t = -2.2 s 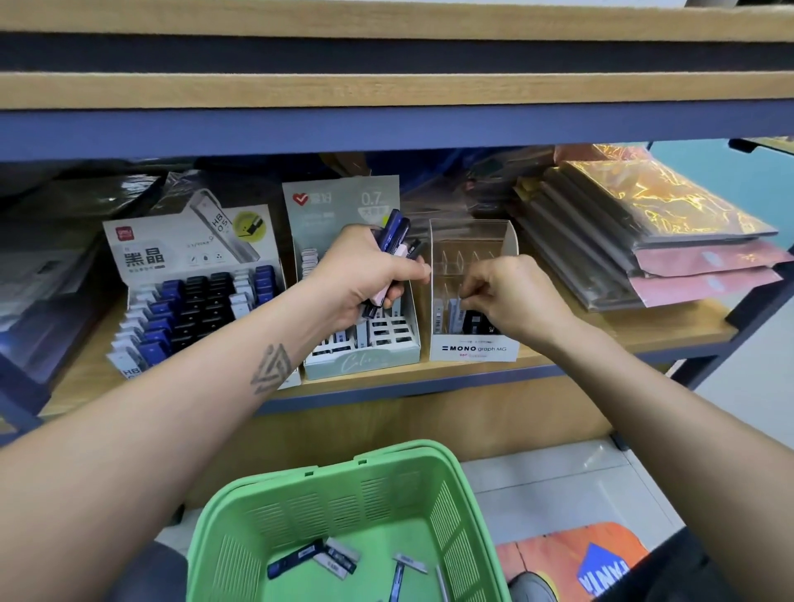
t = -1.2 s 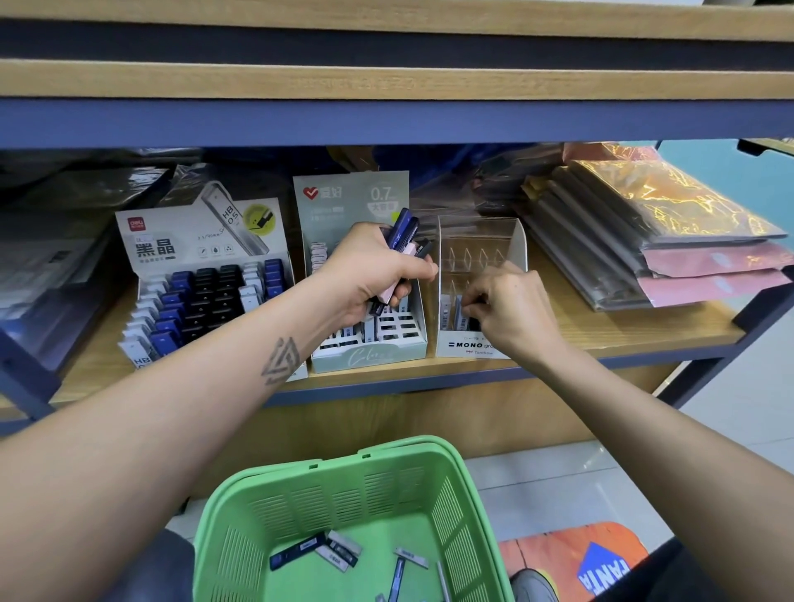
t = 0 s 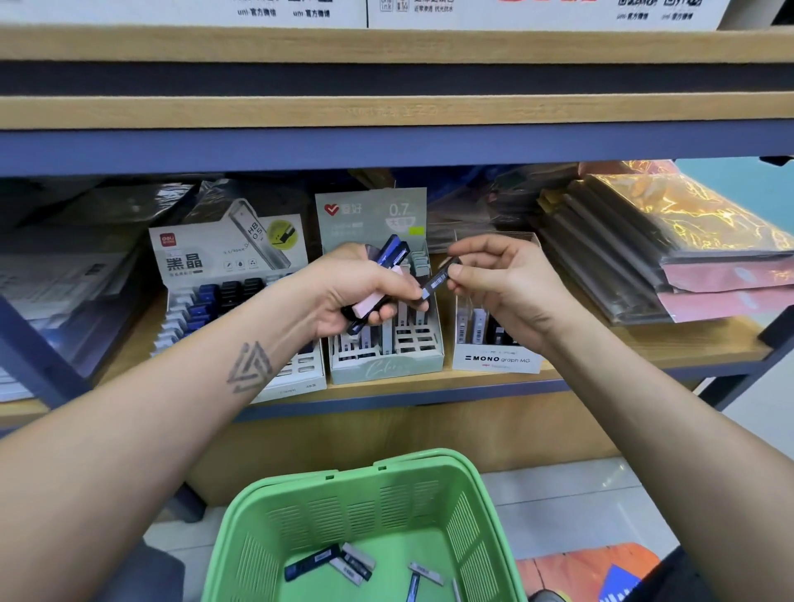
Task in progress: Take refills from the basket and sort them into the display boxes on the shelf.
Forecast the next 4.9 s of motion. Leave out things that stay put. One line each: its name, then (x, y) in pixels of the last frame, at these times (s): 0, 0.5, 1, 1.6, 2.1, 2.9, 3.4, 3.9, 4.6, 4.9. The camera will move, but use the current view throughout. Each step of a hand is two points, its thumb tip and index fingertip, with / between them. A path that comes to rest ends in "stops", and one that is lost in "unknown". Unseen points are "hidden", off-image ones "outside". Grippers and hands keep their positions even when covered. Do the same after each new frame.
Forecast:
bunch of lead refill cases: (378, 281) (358, 279) (389, 276) (430, 296) (415, 270) (418, 280) (398, 284) (392, 274) (409, 295) (391, 294)
black MONO refill case: (435, 279) (412, 280) (460, 276) (501, 282) (502, 279) (495, 283) stops
pink MONO refill case: (370, 302) (356, 295) (385, 299) (428, 312) (414, 290) (415, 299) (405, 295) (411, 271) (464, 269) (448, 271)
left hand: (418, 298)/(415, 294) (407, 284)/(405, 285) (427, 291)/(422, 288) (472, 306)/(458, 302) (458, 277)/(451, 276) (468, 285)/(451, 281) (437, 259)/(426, 269) (415, 240)/(413, 255) (444, 282)/(440, 293) (423, 280)/(421, 290)
right hand: (451, 276)/(448, 255) (421, 284)/(418, 271) (471, 297)/(471, 262) (512, 267)/(512, 260) (507, 266)/(506, 256) (503, 264)/(495, 256) (431, 288)/(426, 256) (406, 288)/(416, 234) (480, 264)/(473, 244) (465, 261)/(461, 249)

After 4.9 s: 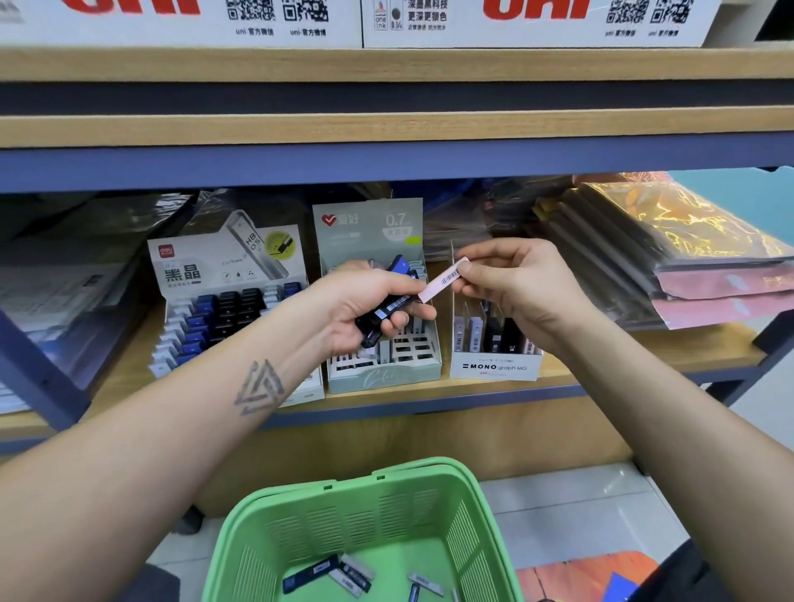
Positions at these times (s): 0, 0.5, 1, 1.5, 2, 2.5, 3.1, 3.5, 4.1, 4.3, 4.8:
bunch of lead refill cases: (387, 304) (342, 285) (371, 288) (427, 311) (425, 312) (425, 317) (406, 318) (405, 322) (383, 289) (404, 286) (403, 286)
pink MONO refill case: (444, 281) (410, 305) (460, 295) (534, 282) (527, 291) hidden hidden hidden hidden hidden (522, 297)
black MONO refill case: hidden hidden hidden hidden hidden hidden (426, 287) (429, 286) (438, 283) (446, 293) (505, 279)
blue HB refill case: hidden hidden hidden hidden hidden hidden hidden hidden (387, 262) (410, 260) (408, 263)
left hand: (419, 290)/(417, 300) (378, 268)/(376, 279) (412, 274)/(409, 285) (466, 297)/(461, 308) (462, 302)/(456, 309) (466, 292)/(460, 315) (449, 262)/(443, 313) (447, 255)/(441, 312) (429, 267)/(417, 279) (454, 273)/(438, 285) (452, 266)/(437, 280)
right hand: (461, 271)/(456, 259) (416, 297)/(413, 287) (477, 280)/(479, 271) (538, 272)/(533, 262) (538, 281)/(525, 276) (511, 273)/(499, 260) (441, 287)/(429, 259) (449, 276)/(443, 261) (460, 289)/(461, 282) (447, 309)/(446, 282) (514, 265)/(509, 250)

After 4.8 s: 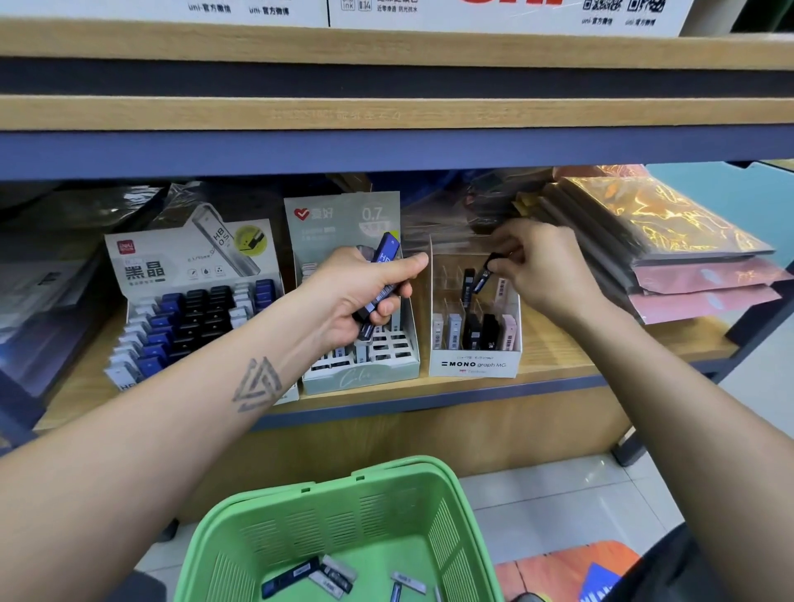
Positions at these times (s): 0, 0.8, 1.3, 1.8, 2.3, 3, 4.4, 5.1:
bunch of lead refill cases: (378, 283) (386, 298) (391, 299) (392, 299) (391, 309) (372, 300) (393, 299) (397, 306)
black MONO refill case: (484, 274) (494, 280) (489, 284) (486, 291) hidden hidden (483, 291) (483, 291)
black MONO refill case: hidden hidden hidden hidden hidden (402, 255) (493, 278) (487, 282)
blue HB refill case: (383, 258) (396, 271) (401, 271) (400, 271) (401, 290) (379, 266) (401, 275) (408, 280)
left hand: (429, 262)/(414, 276) (438, 276)/(420, 293) (441, 279)/(423, 293) (440, 280)/(423, 294) (420, 258)/(427, 298) (397, 258)/(395, 280) (423, 281)/(425, 296) (430, 289)/(432, 303)
right hand: (493, 261)/(488, 244) (508, 260)/(503, 244) (510, 276)/(496, 270) (506, 278)/(491, 271) (438, 271)/(432, 271) (402, 273)/(403, 249) (506, 262)/(498, 254) (504, 271)/(497, 275)

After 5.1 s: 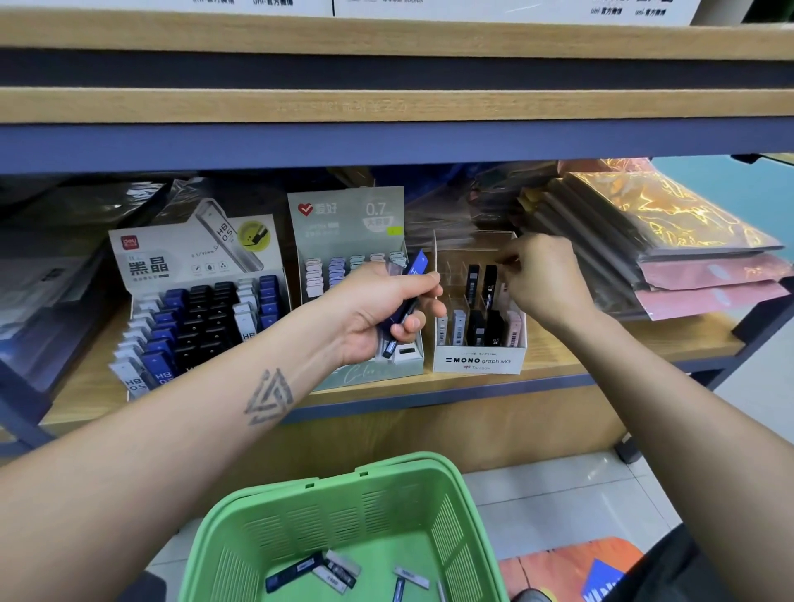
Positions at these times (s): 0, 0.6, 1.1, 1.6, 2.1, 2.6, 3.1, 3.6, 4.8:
bunch of lead refill cases: (402, 302) (352, 319) (315, 311) (299, 289) (212, 301) (189, 325) (204, 325) (210, 295) hidden
blue HB refill case: (413, 276) (410, 285) (391, 264) (402, 266) (285, 302) (264, 337) (264, 341) (266, 330) (266, 330)
black MONO refill case: hidden hidden hidden hidden (226, 299) (204, 326) (218, 324) (229, 299) (502, 276)
pale grey HB refill case: hidden (349, 320) (315, 316) (298, 296) (214, 299) (200, 315) (210, 314) (215, 288) (406, 307)
left hand: (435, 285)/(436, 299) (407, 275)/(413, 300) (367, 267)/(378, 279) (344, 270)/(345, 268) (231, 284)/(241, 268) (217, 303)/(225, 296) (227, 300)/(243, 301) (232, 271)/(232, 262) (449, 286)/(449, 288)
right hand: (509, 267)/(502, 271) (439, 263)/(438, 255) (439, 267)/(422, 240) (437, 241)/(434, 230) (302, 282)/(296, 271) (273, 310)/(265, 302) (272, 319)/(265, 319) (267, 290)/(267, 276) (506, 260)/(502, 246)

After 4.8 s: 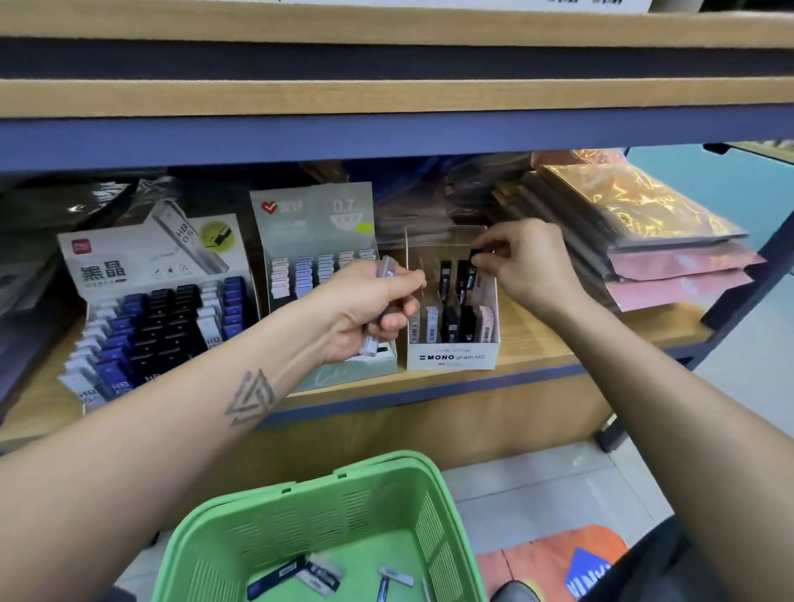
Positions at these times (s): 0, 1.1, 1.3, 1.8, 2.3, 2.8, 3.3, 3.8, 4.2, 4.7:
pale grey HB refill case: (378, 305) (392, 295) (379, 273) (282, 268) (244, 318) (241, 342) (240, 341) (232, 338) (232, 338) hidden
left hand: (417, 282)/(418, 285) (393, 250)/(412, 258) (358, 234)/(373, 234) (218, 277)/(222, 258) (162, 328)/(175, 300) (163, 335)/(184, 325) (146, 328)/(170, 329) (250, 563)/(264, 552) outside/(280, 591) outside/(266, 575)
right hand: (476, 255)/(472, 241) (425, 264)/(419, 263) (377, 266)/(367, 274) (285, 276)/(278, 258) (216, 298)/(210, 289) (203, 332)/(199, 330) (209, 321)/(195, 321) (339, 546)/(326, 551) (388, 576)/(386, 566) (385, 586)/(390, 579)

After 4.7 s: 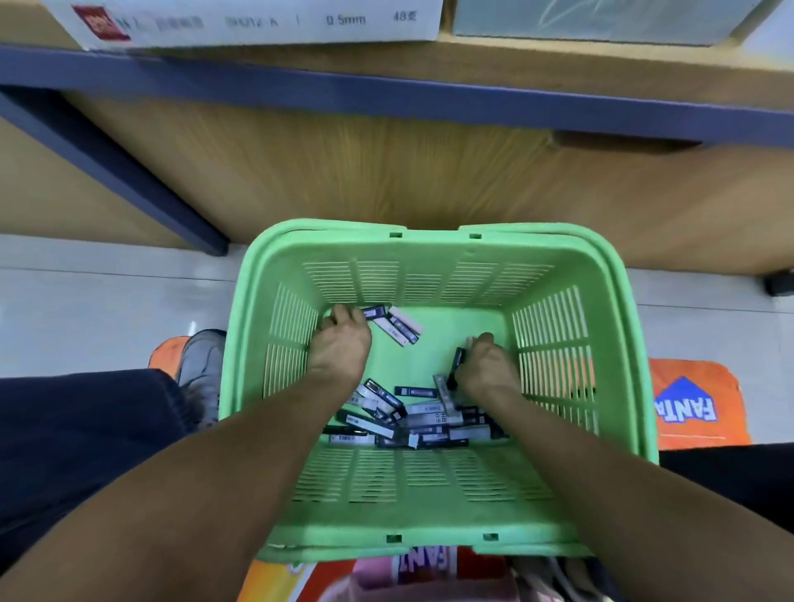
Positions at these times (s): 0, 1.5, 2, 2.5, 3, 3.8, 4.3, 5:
black and blue refill case: (457, 366) (404, 372) (430, 345) hidden hidden hidden hidden hidden
handful of mixed refill cases: hidden (382, 348) (411, 356) (449, 385) (424, 374) (410, 359) (406, 361) (412, 327)
pale pink refill case: hidden hidden hidden hidden hidden (438, 382) (446, 373) (444, 335)
left hand: (334, 341)/(346, 313) (393, 337)/(386, 341) (436, 340)/(429, 342) (415, 392)/(444, 388) (417, 386)/(411, 372) (420, 373)/(411, 360) (418, 373)/(409, 361) (452, 330)/(437, 313)
right hand: (469, 355)/(475, 350) (389, 360)/(392, 356) (447, 353)/(443, 323) (503, 374)/(492, 353) (462, 395)/(464, 386) (448, 388)/(451, 372) (448, 385)/(450, 379) (450, 345)/(449, 320)

